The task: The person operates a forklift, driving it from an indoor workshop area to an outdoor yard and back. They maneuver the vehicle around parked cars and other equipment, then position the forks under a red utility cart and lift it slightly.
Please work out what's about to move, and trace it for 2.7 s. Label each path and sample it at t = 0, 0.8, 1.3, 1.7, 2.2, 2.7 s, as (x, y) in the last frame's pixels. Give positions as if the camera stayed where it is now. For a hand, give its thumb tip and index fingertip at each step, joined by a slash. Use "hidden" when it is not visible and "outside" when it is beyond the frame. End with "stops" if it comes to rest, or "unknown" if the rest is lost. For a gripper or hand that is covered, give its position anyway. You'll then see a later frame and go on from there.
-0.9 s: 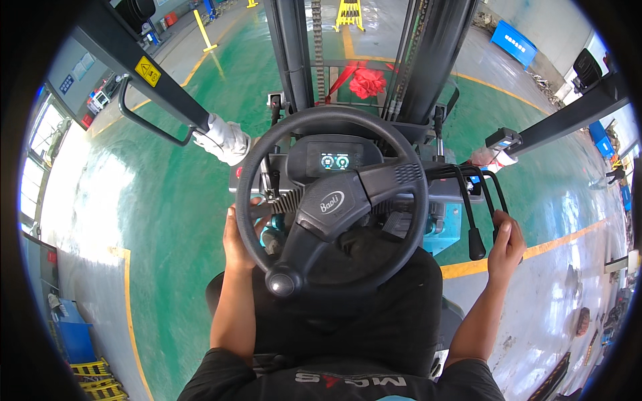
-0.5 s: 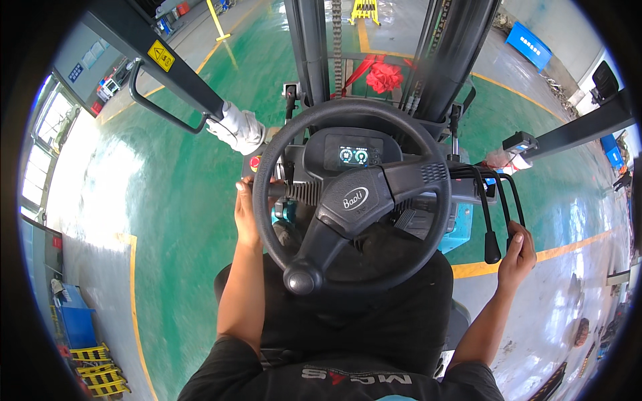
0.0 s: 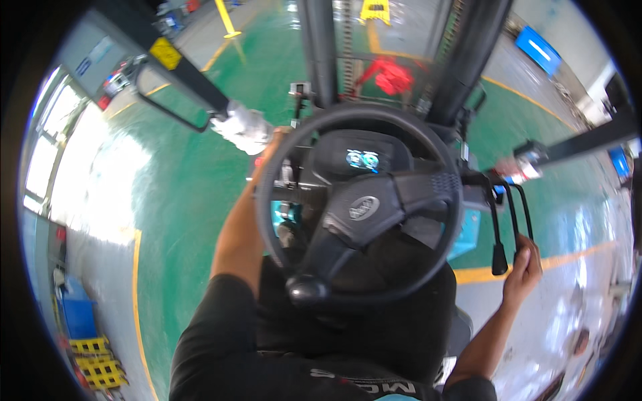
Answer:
black parking brake lever: (286, 150) (291, 206) (288, 246) (288, 246) hidden hidden
left hand: (277, 129)/(283, 137) (291, 206)/(299, 208) (274, 307)/(269, 293) (238, 288)/(236, 274) (236, 277)/(234, 265) (246, 293)/(239, 271)
right hand: (526, 248)/(521, 238) (424, 229)/(421, 219) (414, 235)/(410, 221) (375, 224)/(377, 215) (376, 187)/(375, 184) (416, 297)/(412, 282)

